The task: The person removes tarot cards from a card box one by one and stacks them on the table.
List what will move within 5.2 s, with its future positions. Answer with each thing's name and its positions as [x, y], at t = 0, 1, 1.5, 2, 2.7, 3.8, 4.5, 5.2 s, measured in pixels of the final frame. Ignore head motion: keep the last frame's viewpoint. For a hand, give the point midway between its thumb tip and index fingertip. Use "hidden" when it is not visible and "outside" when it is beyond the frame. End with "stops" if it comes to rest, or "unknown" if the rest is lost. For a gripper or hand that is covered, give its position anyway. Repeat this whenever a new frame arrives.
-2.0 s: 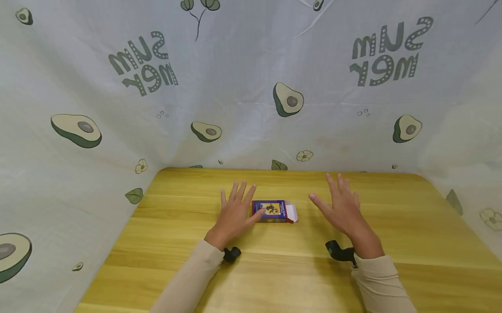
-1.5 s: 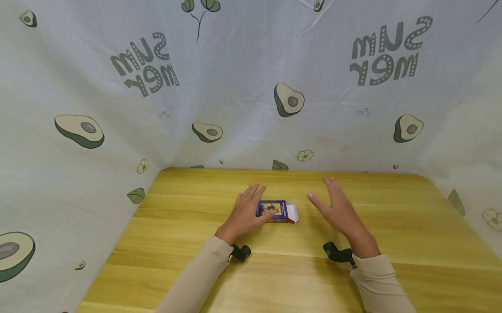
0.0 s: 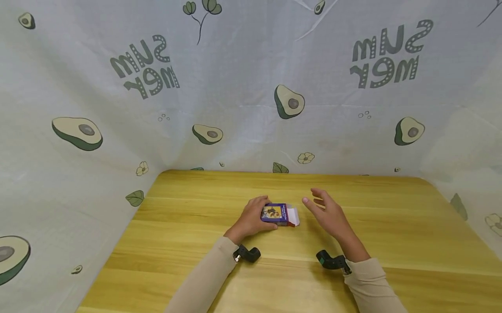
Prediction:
purple tarot card box: [274, 214] [271, 207] [269, 204] stops
tarot card with figure carrying wands: hidden hidden hidden hidden hidden [282, 196] [288, 196] [294, 194]
left hand: [284, 214] [282, 209] [281, 206] stops
right hand: [318, 195] [306, 199] [299, 197] [296, 195] [294, 200] [296, 199] [308, 193] [320, 188]

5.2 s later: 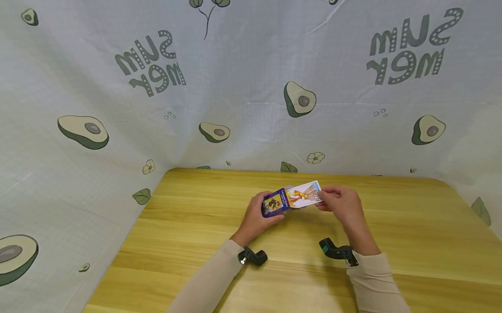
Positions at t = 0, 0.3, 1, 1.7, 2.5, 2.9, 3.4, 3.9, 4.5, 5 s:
tarot card with figure carrying wands: [303, 196] [308, 194] [317, 192] [324, 199] [325, 209] [327, 214] [327, 217] [327, 220] stops
right hand: [331, 191] [338, 190] [347, 188] [351, 188] [346, 193] [345, 198] [344, 202] [345, 207] stops

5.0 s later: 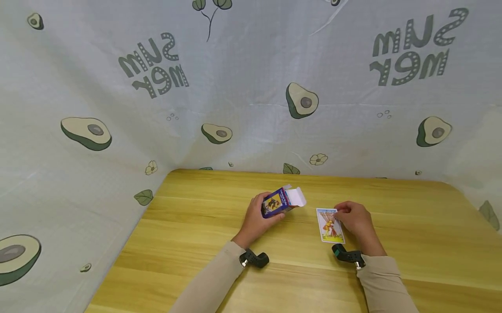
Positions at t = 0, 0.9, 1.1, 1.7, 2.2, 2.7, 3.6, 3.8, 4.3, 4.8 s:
tarot card with figure carrying wands: [330, 225] [331, 225] [331, 225] [332, 225] [332, 225] [332, 236] stops
right hand: [348, 214] [347, 213] [348, 213] [348, 213] [348, 212] [341, 202] [329, 193] [325, 193] [319, 197] [312, 203]

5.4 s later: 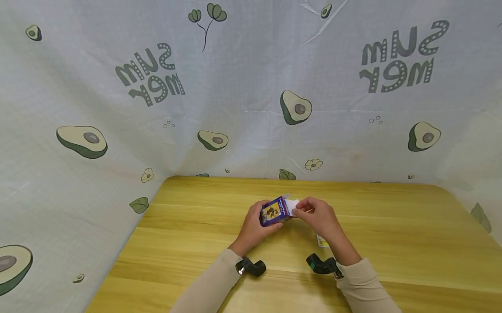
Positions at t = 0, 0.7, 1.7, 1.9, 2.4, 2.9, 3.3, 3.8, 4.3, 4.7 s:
tarot card with blue-robed figure: hidden hidden [289, 206] [290, 207] [292, 207] [294, 206] [296, 206] [299, 204] [303, 202] [308, 201]
right hand: [305, 211] [303, 214] [305, 213] [305, 213] [309, 211] [314, 208] [317, 206] [324, 202] [331, 199] [336, 200]

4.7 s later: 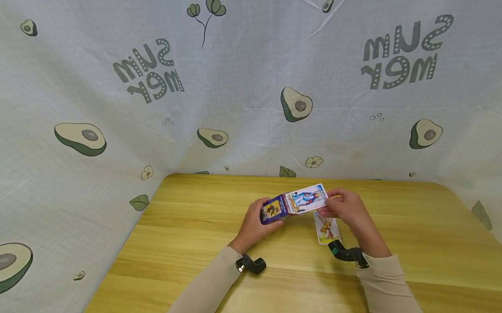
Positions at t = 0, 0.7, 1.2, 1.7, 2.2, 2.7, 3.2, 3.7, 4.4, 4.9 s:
tarot card with blue-robed figure: [308, 199] [319, 197] [326, 199] [328, 201] [327, 206] [327, 214] [328, 222] [329, 225] stops
right hand: [336, 198] [347, 195] [352, 194] [354, 193] [351, 195] [349, 202] [347, 209] [345, 212] stops

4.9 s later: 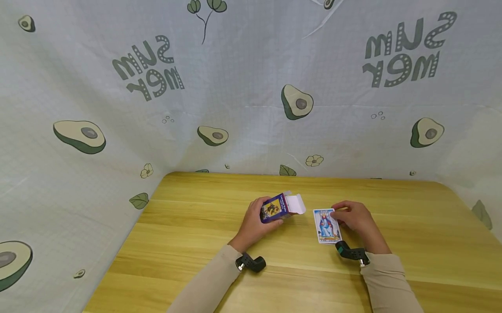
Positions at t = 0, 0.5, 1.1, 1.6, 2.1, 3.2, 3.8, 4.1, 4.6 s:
right hand: [344, 214] [344, 215] [344, 215] [343, 215] [343, 215] [336, 203] [324, 202] [320, 202] [313, 202]

